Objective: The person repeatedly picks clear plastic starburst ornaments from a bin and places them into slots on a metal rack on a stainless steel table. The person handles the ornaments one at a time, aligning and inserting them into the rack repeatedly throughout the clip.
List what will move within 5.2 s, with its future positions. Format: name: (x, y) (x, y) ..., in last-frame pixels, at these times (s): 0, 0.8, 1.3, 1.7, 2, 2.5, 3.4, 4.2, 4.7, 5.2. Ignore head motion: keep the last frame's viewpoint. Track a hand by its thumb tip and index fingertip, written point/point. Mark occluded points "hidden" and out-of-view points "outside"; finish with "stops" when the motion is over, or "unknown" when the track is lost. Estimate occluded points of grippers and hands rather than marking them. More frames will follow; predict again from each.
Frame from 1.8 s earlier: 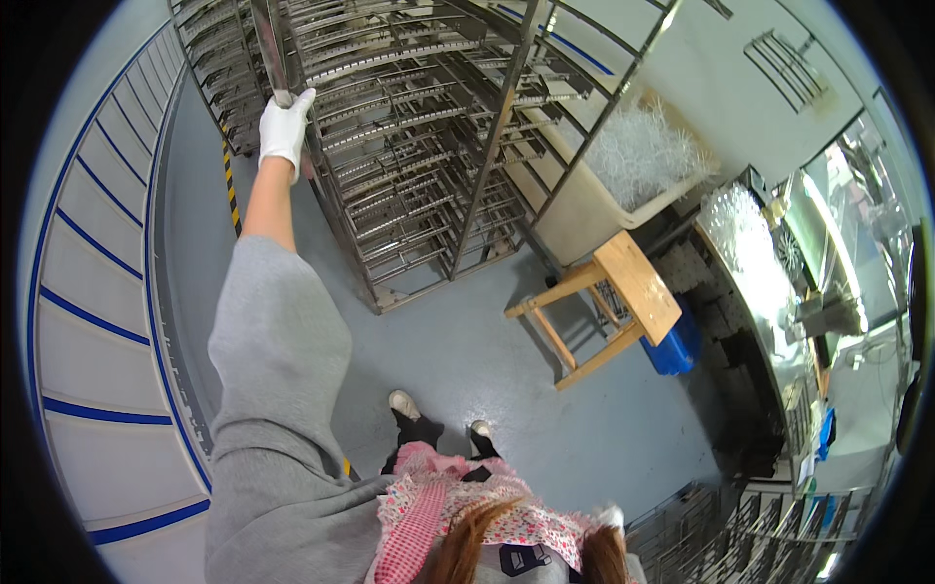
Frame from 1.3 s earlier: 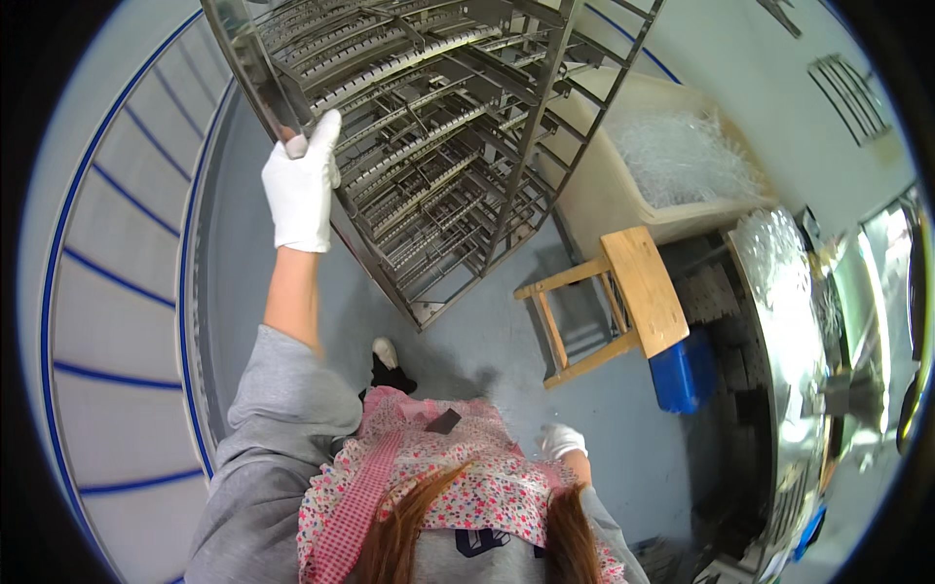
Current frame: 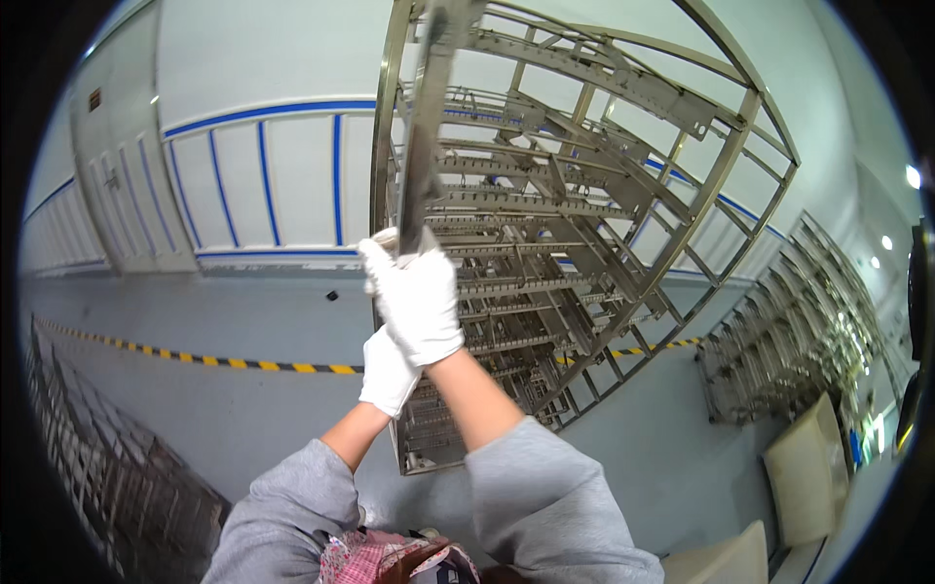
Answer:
tall steel rack trolley: (548, 234) (423, 239) (381, 209) (358, 227) (396, 202) (388, 231) (349, 376) stops
left hand: (424, 333)/(418, 321) (215, 258)/(222, 285) (201, 285)/(203, 298) (217, 335)/(214, 344) (314, 476)/(317, 465) (287, 292)/(274, 292) (361, 445)/(366, 421) (295, 564)/(343, 566) outside unknown
right hand: (355, 237)/(372, 235) (658, 232)/(661, 245) (605, 186)/(604, 197) (601, 188)/(611, 203) (463, 337)/(475, 321) (531, 336)/(526, 346) (233, 551)/(234, 551) unknown

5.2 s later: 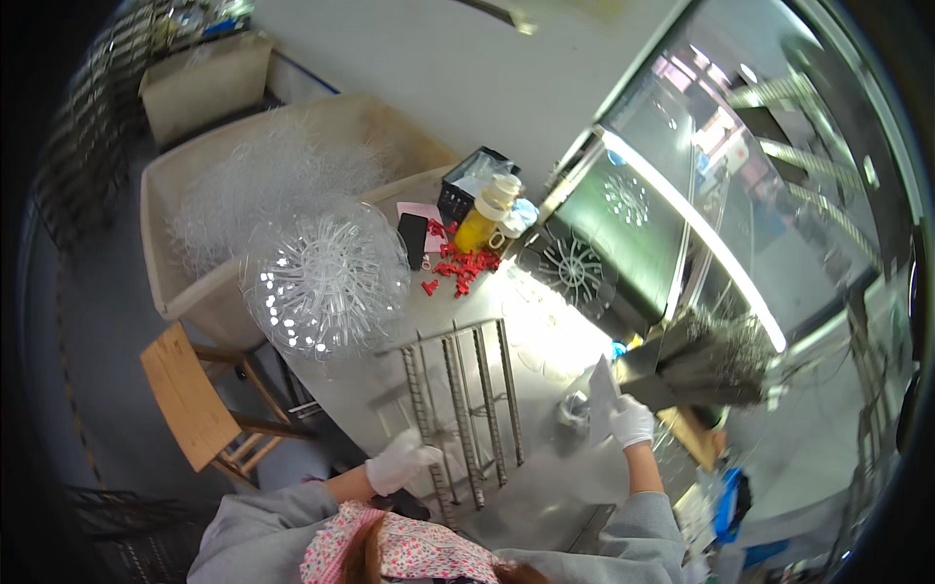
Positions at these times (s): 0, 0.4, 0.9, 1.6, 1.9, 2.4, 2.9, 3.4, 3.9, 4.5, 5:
small slotted metal rack: (456, 416) (461, 424) (466, 409) (479, 432) (476, 435) (576, 479) (491, 430) (500, 411) (499, 409) (484, 457) (484, 457)
white paper form: (602, 400) (575, 189) hidden hidden hidden hidden hidden hidden hidden hidden hidden
clear plastic starburst: (570, 269) (570, 269) (570, 269) (570, 269) (570, 269) (570, 269) (570, 269) (595, 273) (613, 231) (537, 358) (588, 445)
clear plastic starburst: (625, 200) (625, 200) (625, 200) (625, 200) (625, 200) (625, 200) (625, 200) (625, 200) (615, 228) (542, 353) (587, 444)
left hand: (436, 462)/(449, 431) (441, 492)/(449, 475) (419, 468)/(432, 436) (424, 480)/(434, 472) (425, 483)/(432, 478) (579, 564)/(617, 484) (473, 412)/(443, 360) (443, 405)/(431, 380) (440, 405)/(428, 382) (523, 375)/(519, 345) (620, 439)/(613, 379)
right hand: (612, 407)/(615, 401) (593, 200)/(599, 196) (535, 234)/(542, 232) outside outside (667, 500)/(655, 446) (580, 306)/(582, 303) (602, 296)/(606, 300) (612, 246)/(614, 251) (562, 398)/(568, 399) (630, 462)/(635, 447)

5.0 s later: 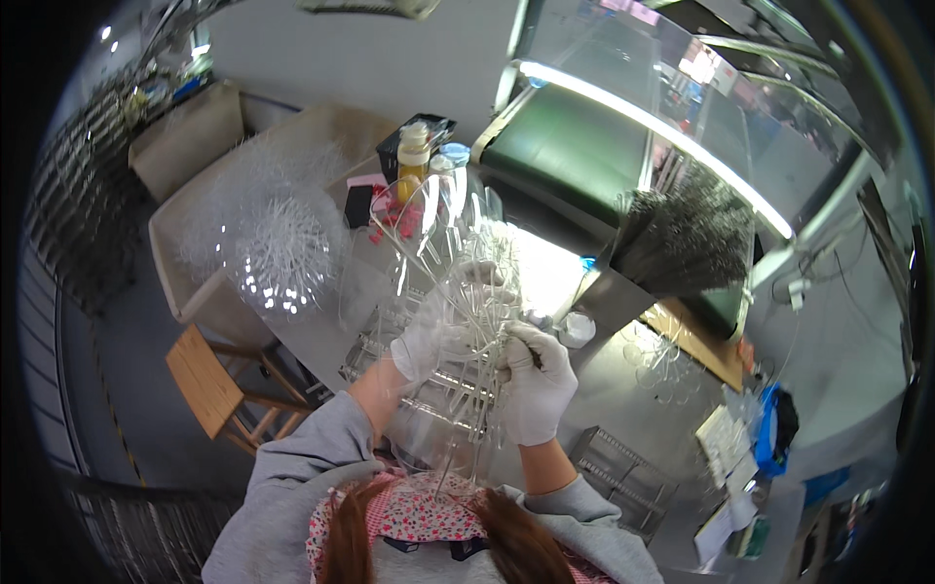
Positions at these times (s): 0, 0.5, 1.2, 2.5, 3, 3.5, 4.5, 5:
clear plastic starburst: (453, 321) (378, 278) (319, 271) (333, 246) (348, 275) (376, 297) (468, 307) (370, 283)
clear plastic starburst: (453, 321) (368, 279) (310, 265) (324, 236) (331, 270) (360, 294) (469, 305) (381, 279)
clear plastic starburst: (499, 258) (499, 258) (499, 258) (351, 264) (412, 296) (427, 309) (464, 311) (368, 285)
stack of clear lenses: hidden hidden hidden hidden hidden hidden (535, 320) (548, 398)
left hand: (479, 309)/(486, 262) (385, 365)/(410, 277) (318, 323)/(343, 268) (320, 263)/(346, 225) (348, 307)/(411, 267) (449, 184)/(395, 135) (440, 345)/(471, 320) (316, 317)/(391, 259)
right hand: (509, 339)/(514, 324) (413, 317)/(416, 307) (365, 274)/(343, 297) (406, 251)/(402, 248) (391, 301)/(402, 308) (402, 251)/(362, 235) (538, 338)/(545, 325) (554, 315)/(570, 283)

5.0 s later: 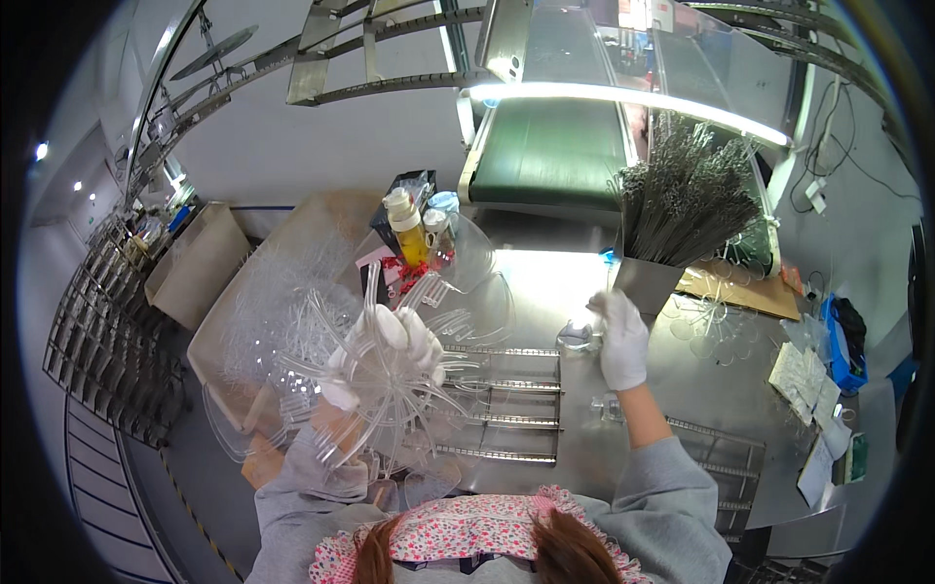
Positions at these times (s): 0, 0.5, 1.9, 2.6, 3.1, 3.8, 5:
clear plastic starburst: (387, 372) (372, 389) (296, 370) (424, 475) (348, 348) (445, 395) (479, 398)
clear plastic starburst: (387, 372) (372, 389) (296, 370) (424, 475) (348, 348) (445, 395) (479, 398)
clear plastic starburst: (387, 372) (359, 395) (265, 387) (411, 484) (338, 360) (442, 396) (472, 402)
stack of clear lenses: hidden (491, 343) (426, 379) (538, 484) (575, 451) (583, 468) (583, 468)
left hand: (346, 419)/(393, 350) (390, 410)/(419, 380) (281, 422)/(300, 279) (369, 511)/(461, 489) (334, 388)/(351, 232) (368, 362)/(343, 266) (478, 442)/(492, 383)
right hand: (583, 329)/(590, 291) (486, 353)/(492, 322) (414, 390)/(436, 337) (507, 486)/(474, 477) (562, 458)/(581, 430) (483, 306)/(473, 270) (531, 357)/(508, 353)

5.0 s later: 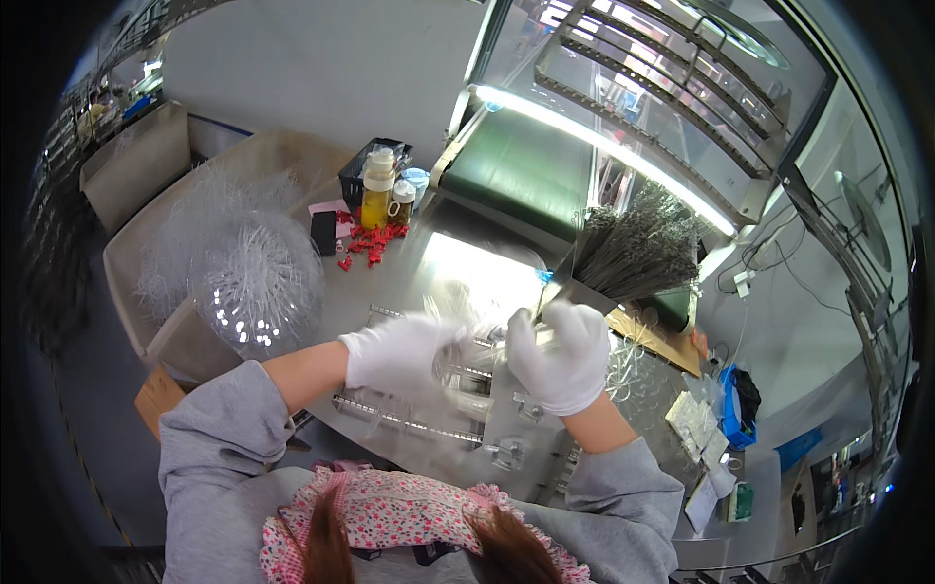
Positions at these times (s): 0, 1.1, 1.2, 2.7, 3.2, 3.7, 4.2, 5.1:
small slotted metal rack: (424, 383) (424, 383) (424, 383) (424, 383) (437, 356) (418, 355) (203, 433) (168, 422)
clear plastic starburst: (460, 358) (340, 252) (321, 199) hidden hidden hidden hidden hidden
clear plastic starburst: (460, 358) (340, 252) (321, 199) hidden hidden hidden hidden hidden
clear plastic starburst: (460, 358) (340, 252) (321, 199) hidden hidden hidden hidden hidden
stack of clear lenses: hidden hidden hidden (403, 389) (354, 437) (305, 498) outside (235, 517)
left hand: (445, 402)/(462, 349) (349, 283)/(362, 260) (327, 237)/(347, 194) (409, 401)/(399, 365) (383, 429)/(372, 430) (316, 481)/(319, 481) (274, 572)/(276, 576) (253, 528)/(232, 506)
right hand: (521, 328)/(513, 317) (465, 318)/(480, 276) (472, 320)/(493, 274) (423, 406)/(422, 373) (457, 328)/(469, 314) (446, 355)/(451, 341) (223, 417)/(226, 415) (247, 532)/(234, 493)

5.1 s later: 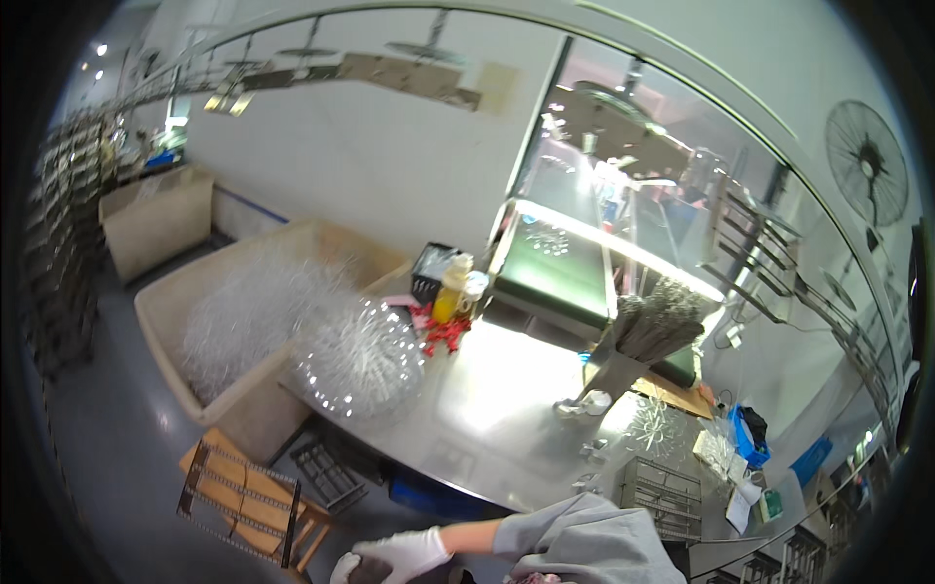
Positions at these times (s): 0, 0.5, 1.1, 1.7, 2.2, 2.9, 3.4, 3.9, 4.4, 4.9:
stack of clear lenses: (365, 569) (384, 517) (416, 446) (469, 453) (511, 456) (576, 489) (629, 512) (444, 555) (406, 525) (434, 501)
left hand: (385, 578)/(364, 558) (409, 515)/(383, 498) (435, 457)/(418, 435) (435, 438)/(420, 420) (535, 459)/(502, 445) (585, 497)/(569, 493) (623, 512)/(622, 493) (452, 559)/(442, 533) outside unknown
right hand: (386, 581)/(360, 547) (649, 339)/(658, 326) (687, 318)/(706, 287) (724, 324)/(730, 297) (842, 373)/(866, 362) (843, 321)/(858, 311) (644, 523)/(620, 492) (443, 574)/(411, 550) (433, 526)/(380, 499) (437, 511)/(418, 480)

